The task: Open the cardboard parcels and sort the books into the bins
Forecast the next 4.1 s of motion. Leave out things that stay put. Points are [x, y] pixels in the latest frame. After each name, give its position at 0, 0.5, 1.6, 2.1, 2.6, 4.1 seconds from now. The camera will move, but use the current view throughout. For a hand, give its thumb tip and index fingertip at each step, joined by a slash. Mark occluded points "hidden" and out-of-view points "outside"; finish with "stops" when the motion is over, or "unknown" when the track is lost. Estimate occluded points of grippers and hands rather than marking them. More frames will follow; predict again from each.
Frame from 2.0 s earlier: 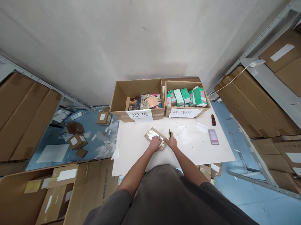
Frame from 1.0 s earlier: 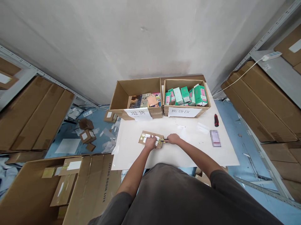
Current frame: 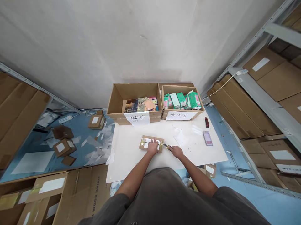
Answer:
black and yellow utility knife: [168, 147] [167, 153] [184, 146] [164, 134] [169, 147] [167, 154]
left hand: [157, 153]/[158, 145] [158, 149]/[158, 141] [156, 145]/[156, 136] [154, 148]/[149, 141] [156, 151]/[159, 148] [156, 149]/[155, 141]
right hand: [168, 146]/[171, 151] [166, 151]/[170, 157] [181, 148]/[183, 148] [160, 136]/[164, 136] [164, 148]/[170, 146] [165, 152]/[168, 159]

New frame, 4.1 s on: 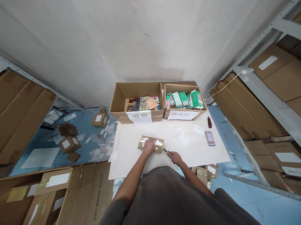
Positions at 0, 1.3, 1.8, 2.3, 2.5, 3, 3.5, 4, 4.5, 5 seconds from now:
black and yellow utility knife: [169, 154] [165, 150] [163, 151] [160, 151] [167, 148] [160, 148] [161, 141] [155, 136] stops
left hand: [157, 149]/[157, 140] [156, 144]/[153, 137] [151, 150]/[145, 140] unknown
right hand: [167, 152]/[170, 158] [162, 148]/[165, 149] unknown

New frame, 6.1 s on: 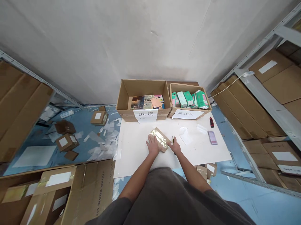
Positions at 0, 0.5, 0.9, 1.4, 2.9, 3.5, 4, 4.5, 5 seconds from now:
small taped cardboard parcel: [159, 139] [156, 143] [157, 143] [156, 143] [156, 143] [156, 142] [159, 141] [153, 141] [153, 143]
black and yellow utility knife: [174, 144] [170, 136] [173, 146] [173, 147] [170, 150] [169, 149] [170, 133] [169, 137] [169, 140]
left hand: [161, 149]/[155, 136] [161, 150]/[162, 145] [160, 152]/[162, 144] [161, 152]/[161, 142] [161, 144]/[159, 136] [159, 141]/[157, 134] [155, 150]/[160, 141] [158, 149]/[159, 142] [156, 150]/[158, 142]
right hand: [167, 143]/[175, 137] [165, 141]/[170, 132] [172, 148]/[171, 147] [171, 148]/[172, 151] [170, 150]/[171, 147] [165, 146]/[169, 146] [165, 134]/[170, 133] [164, 140]/[168, 137] [165, 139]/[166, 139]

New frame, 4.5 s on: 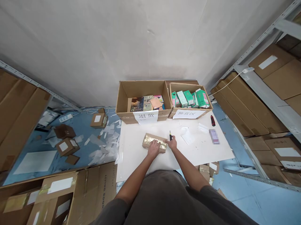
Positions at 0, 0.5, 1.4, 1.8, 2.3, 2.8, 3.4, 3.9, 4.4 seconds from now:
small taped cardboard parcel: [155, 143] [155, 145] [156, 144] [164, 143] [163, 144] [164, 145] [164, 144] [163, 145] [160, 142]
black and yellow utility knife: [171, 137] [171, 141] [174, 147] [184, 144] [181, 144] [183, 140] [189, 142] stops
left hand: [160, 151]/[161, 143] [159, 152]/[160, 144] [161, 151]/[161, 144] [169, 144]/[166, 136] [167, 143]/[162, 136] [167, 143]/[164, 137] [167, 142]/[163, 137] [166, 143]/[161, 138] [155, 141]/[155, 142]
right hand: [166, 141]/[170, 138] [167, 140]/[168, 140] [170, 149]/[174, 150] [180, 144]/[184, 148] [179, 145]/[178, 145] [183, 142]/[183, 140] [191, 139]/[189, 141] [171, 143]/[173, 137] [162, 134]/[166, 129]

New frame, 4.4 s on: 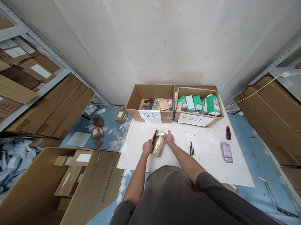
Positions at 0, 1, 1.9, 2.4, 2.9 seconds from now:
left hand: [152, 140]/[153, 141] [159, 148]/[157, 144] [162, 158]/[157, 143] stops
right hand: [163, 135]/[168, 131] [171, 143]/[171, 138] [166, 143]/[163, 138] [161, 153]/[158, 140] [161, 149]/[158, 145]

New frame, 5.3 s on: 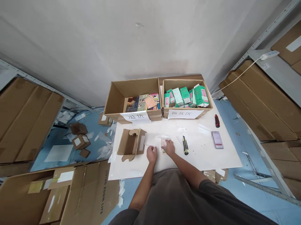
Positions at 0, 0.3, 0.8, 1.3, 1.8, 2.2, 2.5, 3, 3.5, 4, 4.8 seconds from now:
small peach illustrated book: [164, 146] [165, 146] [164, 146] [164, 146] [166, 144] [166, 130] [167, 132] [166, 129] [165, 136] [165, 136] [163, 129]
clear plastic wrap: [159, 142] [162, 141] [172, 141] [182, 142] stops
left hand: [155, 148]/[154, 146] [159, 152]/[156, 146] [155, 149]/[153, 145] [161, 148]/[159, 144] [163, 147]/[162, 141] [158, 138]/[156, 125] [159, 140]/[156, 125] [171, 139]/[167, 126] [159, 145]/[154, 124] [159, 145]/[154, 124] [159, 140]/[152, 123]

